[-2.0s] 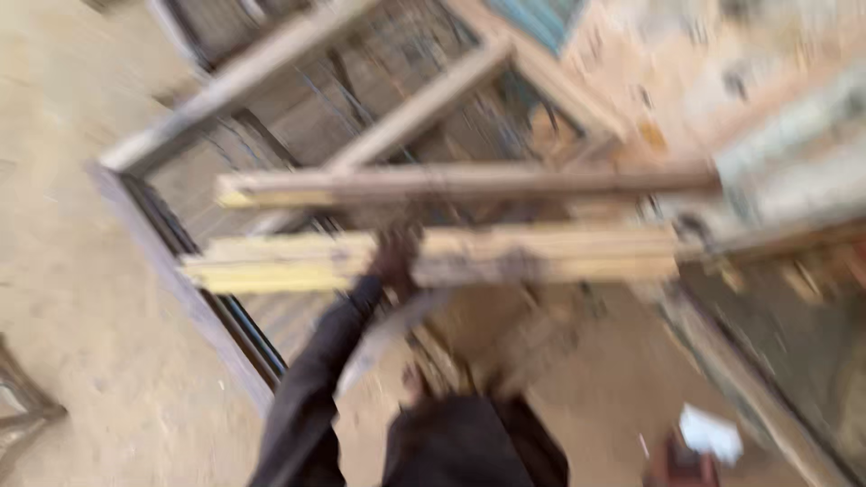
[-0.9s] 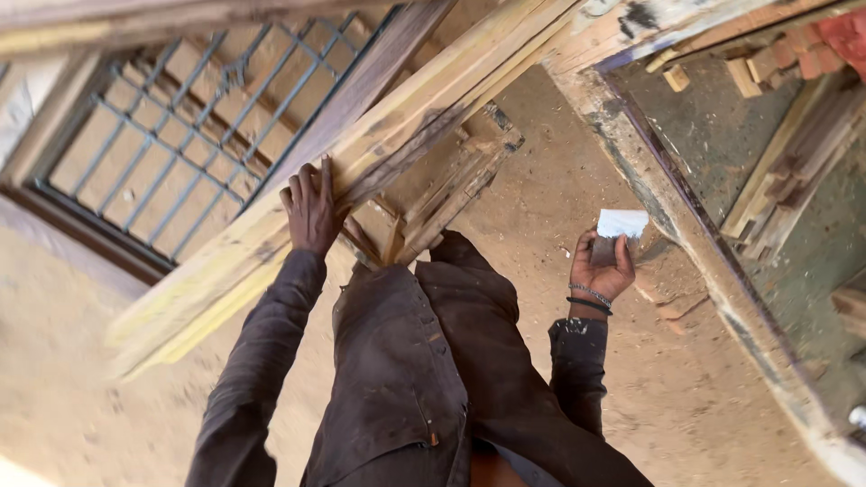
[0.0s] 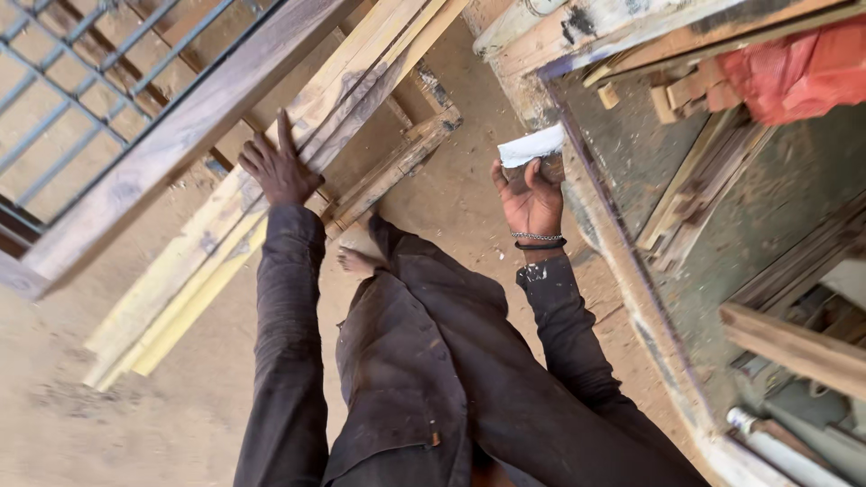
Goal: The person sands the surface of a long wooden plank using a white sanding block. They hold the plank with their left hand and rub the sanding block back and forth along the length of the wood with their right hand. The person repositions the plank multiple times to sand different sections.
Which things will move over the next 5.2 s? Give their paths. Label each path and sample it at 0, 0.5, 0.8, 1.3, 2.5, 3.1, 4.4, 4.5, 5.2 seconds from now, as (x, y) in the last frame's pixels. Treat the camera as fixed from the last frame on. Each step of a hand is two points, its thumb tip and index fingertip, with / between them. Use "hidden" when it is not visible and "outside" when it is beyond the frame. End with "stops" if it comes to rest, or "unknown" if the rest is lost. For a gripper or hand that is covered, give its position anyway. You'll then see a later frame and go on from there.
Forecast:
long pale yellow grooved wooden plank: (300, 152) (268, 162) (246, 148) (220, 118) (216, 149) (231, 133) stops
small flat white-edged sanding block: (533, 157) (511, 138) (376, 102) (361, 83) (397, 88) (372, 44) (414, 3) (415, 3) (370, 53)
left hand: (309, 180)/(278, 109) (316, 164)/(274, 88) (314, 135)/(267, 92) (300, 119)/(257, 88) (290, 126)/(249, 103) (281, 123)/(243, 105) (282, 127)/(242, 110) stops
right hand: (534, 167)/(541, 145) (512, 144)/(513, 127) (408, 114)/(376, 95) (367, 100)/(351, 80) (413, 94)/(391, 74) (392, 57)/(367, 38) (429, 8)/outside (430, 6)/outside (384, 47)/(372, 45)

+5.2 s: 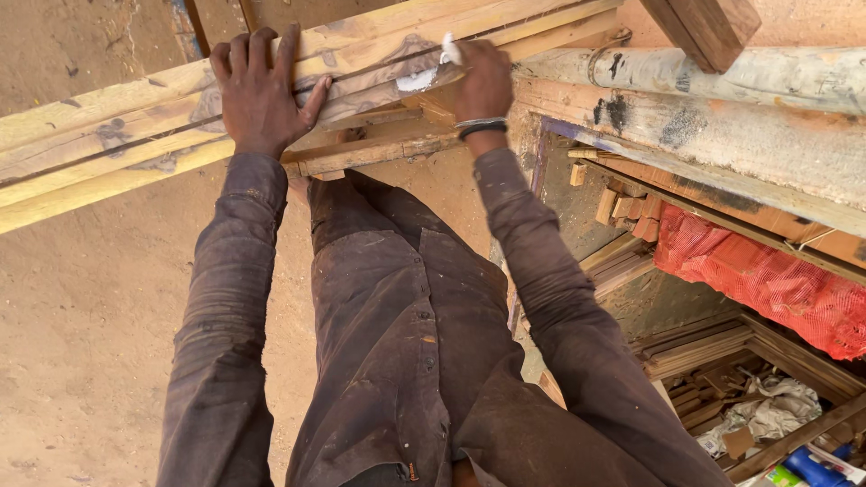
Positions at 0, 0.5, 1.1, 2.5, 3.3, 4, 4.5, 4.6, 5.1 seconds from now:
long pale yellow grooved wooden plank: (291, 92) (280, 97) (270, 91) (185, 194) (185, 194) (288, 227) (337, 187) stops
small flat white-edged sanding block: (453, 53) (472, 95) (439, 70) (447, 125) (311, 158) (312, 163) (370, 139) (375, 146) (396, 139)
left hand: (320, 79)/(285, 34) (316, 80)/(280, 34) (311, 72)/(274, 26) (242, 123)/(214, 85) (168, 309)/(158, 302) (131, 203)/(35, 179) (170, 169)/(68, 140) (170, 168)/(69, 140) (161, 165)/(64, 138)
right hand: (470, 58)/(459, 47) (474, 105)/(470, 94) (439, 88)/(434, 57) (455, 138)/(460, 125) (320, 172)/(320, 153) (325, 180)/(304, 162) (383, 153)/(363, 135) (389, 155)/(368, 137) (413, 156)/(398, 135)

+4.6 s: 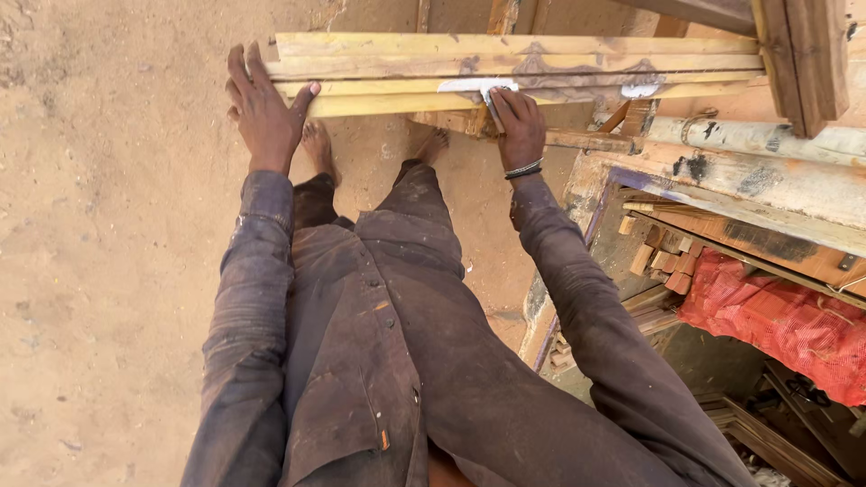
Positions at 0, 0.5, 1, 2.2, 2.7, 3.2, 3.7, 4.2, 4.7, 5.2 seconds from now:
long pale yellow grooved wooden plank: (522, 72) (526, 71) (521, 66) (504, 64) (574, 84) (562, 60) (556, 41) (559, 32) (551, 34) (528, 27)
small flat white-edged sanding block: (497, 97) (511, 98) (517, 100) (394, 101) (568, 142) (654, 103) (649, 81) (616, 80) (643, 100) (623, 80)
left hand: (318, 90)/(251, 46) (312, 86)/(248, 44) (309, 86)/(252, 48) (301, 87)/(243, 51) (324, 92)/(277, 53) (255, 99)/(205, 61) (245, 111)/(202, 69) (254, 110)/(215, 66) (256, 112)/(216, 74) (232, 80)/(181, 35)
right hand: (506, 109)/(493, 88) (522, 116)/(515, 94) (531, 116)/(521, 91) (415, 117)/(400, 91) (580, 144)/(579, 133) (662, 98)/(666, 91) (658, 89)/(657, 78) (627, 92)/(626, 76) (645, 101)/(650, 87) (626, 92)/(624, 74)

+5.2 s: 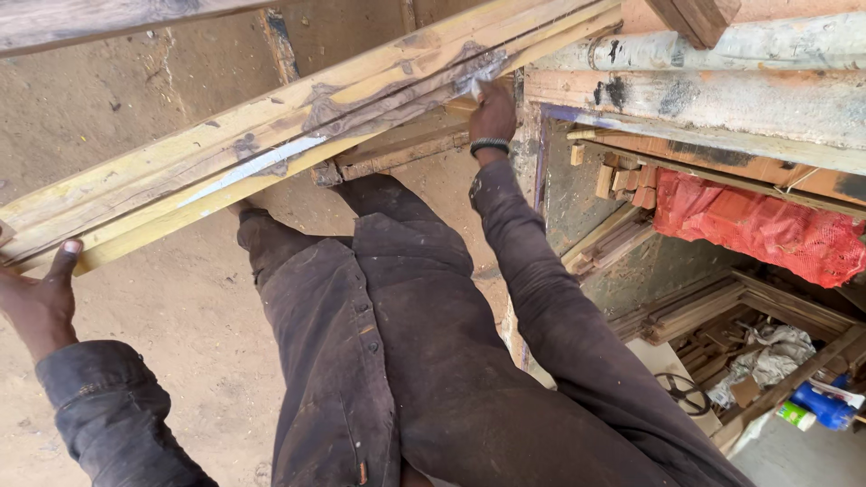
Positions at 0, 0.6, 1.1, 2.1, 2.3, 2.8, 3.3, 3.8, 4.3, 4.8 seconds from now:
long pale yellow grooved wooden plank: (318, 122) (358, 135) (364, 148) (364, 142) (364, 139) (370, 134) (366, 131) (380, 144) (351, 148) (308, 152)
small flat white-edged sanding block: (479, 89) (417, 168) (339, 193) (420, 140) (410, 143) (360, 158) (307, 181) (364, 217) (422, 224) (467, 176)
left hand: (80, 253)/(7, 236) (114, 237)/(51, 221) (187, 232)/(135, 216) (206, 228)/(159, 208) (210, 227)/(163, 208) (215, 223)/(166, 206) (214, 224)/(164, 206) (217, 227)/(173, 205) (183, 247)/(135, 220) (85, 256)/(46, 256)
right hand: (486, 100)/(478, 83) (423, 164)/(420, 156) (343, 195)/(342, 183) (426, 143)/(427, 132) (419, 145)/(415, 134) (369, 162)/(359, 148) (324, 186)/(308, 174) (373, 218)/(373, 210) (431, 228)/(431, 217) (472, 181)/(474, 169)

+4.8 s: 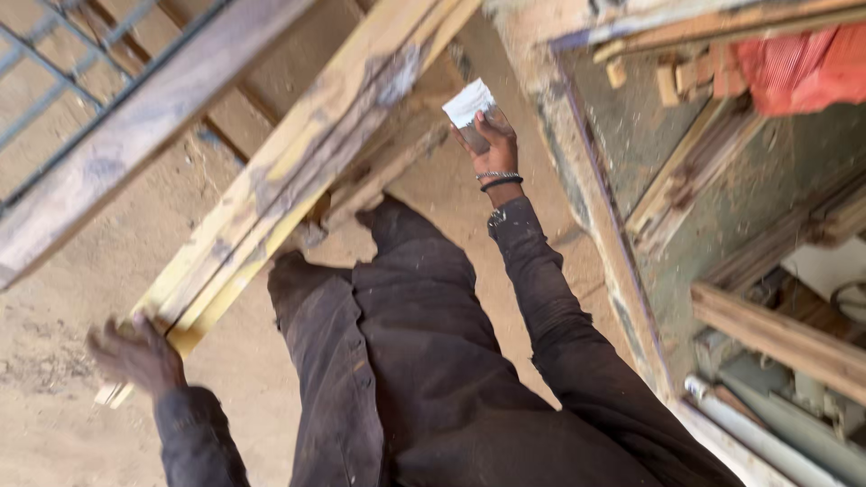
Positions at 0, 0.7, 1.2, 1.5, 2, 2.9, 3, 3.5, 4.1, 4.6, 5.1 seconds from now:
long pale yellow grooved wooden plank: (311, 152) (293, 169) (294, 161) (300, 157) (288, 155) (298, 143) (301, 141) (316, 147) (304, 148) (310, 146) (325, 141)
small flat white-edged sanding block: (474, 114) (432, 46) (455, 90) (421, 82) (432, 58) (435, 63) (439, 65) (439, 70) (463, 53) (452, 42) (416, 89)
left hand: (145, 312)/(115, 321) (148, 338)/(87, 350) (145, 326)/(81, 332) (157, 314)/(101, 323) (154, 312)/(99, 325) (151, 293)/(85, 313) (156, 296)/(94, 311) (171, 302)/(114, 315) (163, 300)/(105, 314) (161, 296)/(97, 308) (189, 302)/(125, 316)
right hand: (480, 116)/(479, 103) (462, 43)/(427, 34) (461, 84)/(454, 78) (428, 76)/(426, 73) (442, 59)/(442, 53) (443, 65)/(447, 62) (443, 64)/(449, 63) (442, 69)/(450, 64) (471, 55)/(469, 43) (461, 45)/(456, 35) (429, 90)/(417, 82)

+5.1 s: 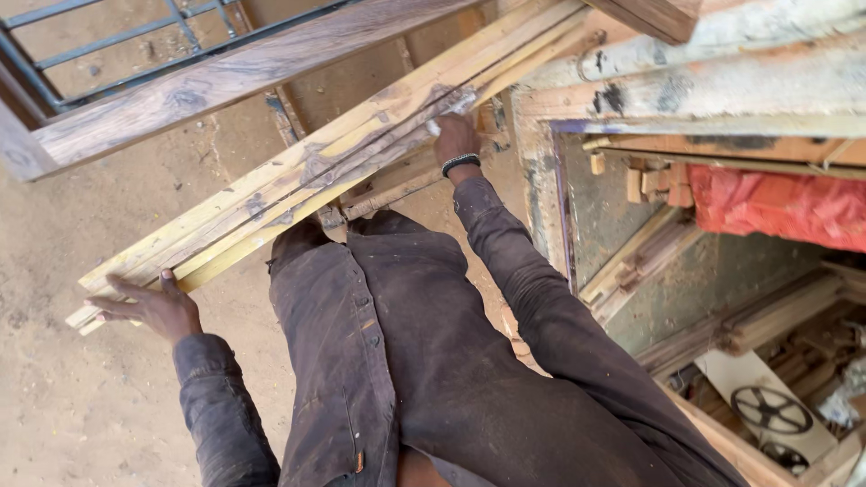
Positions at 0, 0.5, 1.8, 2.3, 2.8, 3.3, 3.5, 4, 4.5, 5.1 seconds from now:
long pale yellow grooved wooden plank: (341, 153) (346, 154) (347, 153) (372, 164) (368, 163) (364, 156) (366, 158) (376, 165) (383, 172) (410, 160)
small flat white-edged sanding block: (434, 127) (490, 94) (439, 124) (499, 195) (488, 128) (467, 108) (472, 142) (516, 190) (541, 166) (569, 153)
left hand: (168, 274)/(101, 274) (180, 273)/(112, 275) (185, 273)/(124, 274) (229, 226)/(204, 208) (359, 165)/(335, 142) (357, 166)/(332, 150) (370, 171)/(332, 146) (407, 183)/(381, 112) (402, 194)/(386, 127) (405, 201)/(393, 127)
right hand: (446, 131)/(437, 121) (497, 92)/(490, 82) (452, 130)/(441, 119) (508, 194)/(509, 188) (495, 132)/(488, 119) (478, 115)/(469, 108) (478, 144)/(475, 128) (526, 189)/(521, 180) (550, 167)/(551, 160) (580, 154)/(577, 147)

